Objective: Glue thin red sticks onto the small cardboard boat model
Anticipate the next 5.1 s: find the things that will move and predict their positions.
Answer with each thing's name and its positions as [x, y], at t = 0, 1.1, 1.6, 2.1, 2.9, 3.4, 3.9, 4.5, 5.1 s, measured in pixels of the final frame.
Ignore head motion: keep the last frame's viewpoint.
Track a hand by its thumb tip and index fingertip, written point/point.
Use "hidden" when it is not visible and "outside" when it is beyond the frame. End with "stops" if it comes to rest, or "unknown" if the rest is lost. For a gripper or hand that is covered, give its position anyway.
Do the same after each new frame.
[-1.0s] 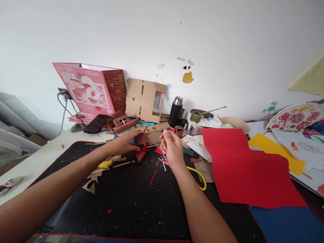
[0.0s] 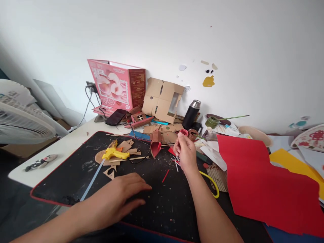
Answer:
yellow hot glue gun: [113, 154] [125, 153] [116, 153] [113, 153] [97, 155] [87, 154] [92, 194] [82, 157] [94, 146]
long wooden stick: [137, 158] [137, 158] [137, 158] [145, 155] [115, 145] [124, 145] [118, 140] stops
thin pale pick: [169, 144] [166, 145] [166, 145] [162, 146] [156, 147] [156, 146] [155, 147] [156, 146] [163, 144]
left hand: [143, 199]/[154, 191] [126, 154]/[129, 154] [129, 159]/[133, 158] [137, 156]/[139, 154] [124, 157]/[131, 155] [112, 152]/[117, 150] [120, 176]/[122, 175] [111, 158]/[118, 159] [120, 151]/[123, 152]
right hand: [180, 132]/[177, 145] [174, 133]/[171, 145] [173, 134]/[170, 145] [171, 134]/[169, 146] [168, 136]/[165, 147] [167, 137]/[165, 148] [164, 138]/[163, 150] [162, 140]/[160, 151] [157, 144]/[156, 154]

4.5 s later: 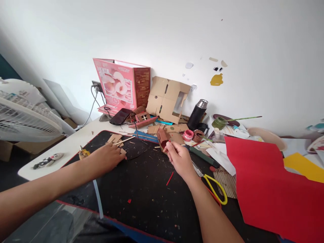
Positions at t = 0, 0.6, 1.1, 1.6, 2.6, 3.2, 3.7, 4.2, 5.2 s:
small red-brown cardboard boat: [163, 139] [163, 139] [163, 139] [163, 139] [165, 138] [171, 142] [175, 148] [172, 150] [171, 150]
yellow hot glue gun: [86, 156] [98, 146] [109, 140] [111, 143] [116, 149] stops
thin pale pick: [160, 147] [167, 145] [164, 146] [168, 145] hidden hidden hidden hidden hidden
left hand: [115, 157]/[121, 158] [123, 150]/[127, 152] [133, 146]/[136, 148] unknown
right hand: [167, 141]/[164, 152] [161, 145]/[160, 155] [175, 137]/[170, 147] [186, 132]/[179, 142] [191, 127]/[182, 136] [188, 131]/[172, 134] [182, 131]/[171, 134] [181, 133]/[169, 140] [179, 133]/[167, 140]

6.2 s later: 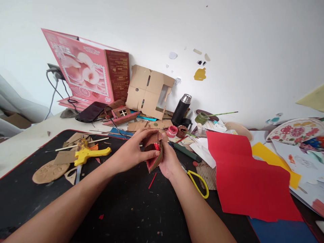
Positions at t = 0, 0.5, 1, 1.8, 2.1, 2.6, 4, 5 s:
small red-brown cardboard boat: [154, 151] [156, 150] [156, 149] [143, 146] [143, 150] [143, 150] [144, 151] [147, 152]
left hand: [159, 151]/[159, 131] [155, 147]/[158, 130] [154, 146]/[158, 129] [144, 143]/[147, 125] [146, 149]/[151, 130] [146, 149]/[150, 132] [147, 147]/[149, 131] [146, 137]/[151, 133]
right hand: [161, 132]/[150, 138] [162, 132]/[151, 136] [162, 132]/[150, 139] [178, 127]/[173, 138] [168, 131]/[164, 142] [166, 138]/[164, 144] [156, 178]/[156, 178] [157, 179]/[156, 178]

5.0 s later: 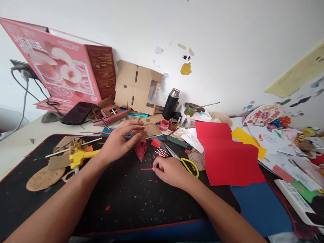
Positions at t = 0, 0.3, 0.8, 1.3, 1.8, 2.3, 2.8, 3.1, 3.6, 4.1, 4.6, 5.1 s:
thin red strip with white back: [147, 169] [147, 169] [150, 170] [153, 174] [152, 173] [153, 170] [151, 171] [151, 170] [148, 169] [154, 173] [147, 177] [142, 173]
left hand: [141, 133]/[145, 129] [147, 135]/[153, 133] [144, 173]/[147, 173] [146, 172]/[145, 177] [145, 171]/[145, 173] [148, 169]/[148, 172] [144, 172]/[144, 172] [145, 170]/[144, 173] [149, 171]/[143, 180] [149, 177]/[144, 183] [147, 177]/[141, 185] [148, 175]/[138, 185]
right hand: [155, 168]/[154, 168] [155, 168]/[154, 168] [155, 170]/[154, 167] [156, 172]/[155, 171] [155, 165]/[156, 169] [157, 162]/[157, 166] [154, 161]/[154, 163] [155, 160]/[154, 164] [156, 158]/[150, 158] [151, 159]/[150, 162] [149, 162]/[146, 164] [142, 162]/[145, 166]

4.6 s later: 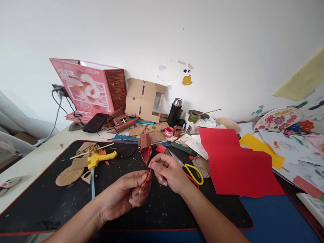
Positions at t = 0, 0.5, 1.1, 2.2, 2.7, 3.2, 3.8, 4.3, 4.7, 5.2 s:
yellow hot glue gun: [97, 159] [97, 159] [97, 159] [97, 159] [91, 159] [95, 159] [115, 140] [135, 139] [141, 138] [152, 135]
thin red strip with white back: [148, 175] [145, 172] [148, 171] [80, 145] [47, 146] [74, 154] [77, 155] [111, 146] [97, 142] [112, 138]
long wooden stick: [92, 151] [92, 151] [92, 151] [92, 151] [92, 151] [92, 151] [97, 136] [119, 133] [118, 131] [113, 143]
left hand: [149, 177]/[145, 185] [151, 177]/[142, 186] [153, 179]/[142, 186] [88, 152]/[85, 160] [58, 155]/[60, 159] [70, 156]/[75, 161] [80, 157]/[81, 163] [116, 150]/[118, 154] [104, 146]/[102, 152] [106, 156]/[103, 158]
right hand: [151, 164]/[150, 167] [145, 164]/[149, 169] [146, 163]/[149, 169] [117, 190]/[117, 189] [98, 166]/[100, 159] [104, 160]/[103, 156] [114, 147]/[115, 146] [133, 141]/[132, 141] [142, 138]/[139, 142] [149, 133]/[143, 140]

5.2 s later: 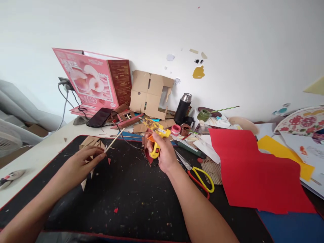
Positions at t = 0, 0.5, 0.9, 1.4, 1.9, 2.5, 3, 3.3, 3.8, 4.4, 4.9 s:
yellow hot glue gun: [157, 133] [159, 133] [158, 132] [150, 136] stops
thin red strip with white back: [113, 134] [125, 131] [133, 129] stops
long wooden stick: [115, 140] [106, 146] [98, 153] stops
left hand: [107, 153]/[105, 155] [135, 133]/[131, 141] [137, 132]/[134, 140] [135, 132]/[133, 140] [136, 133]/[134, 141] stops
right hand: [154, 131]/[148, 138] [153, 132]/[147, 137] [152, 132]/[147, 141] [146, 137]/[147, 150] [147, 137]/[147, 151] [147, 137]/[147, 152] [147, 137]/[147, 152] [146, 137]/[148, 152] [147, 136]/[148, 152] [147, 137]/[149, 153] [147, 136]/[148, 151]

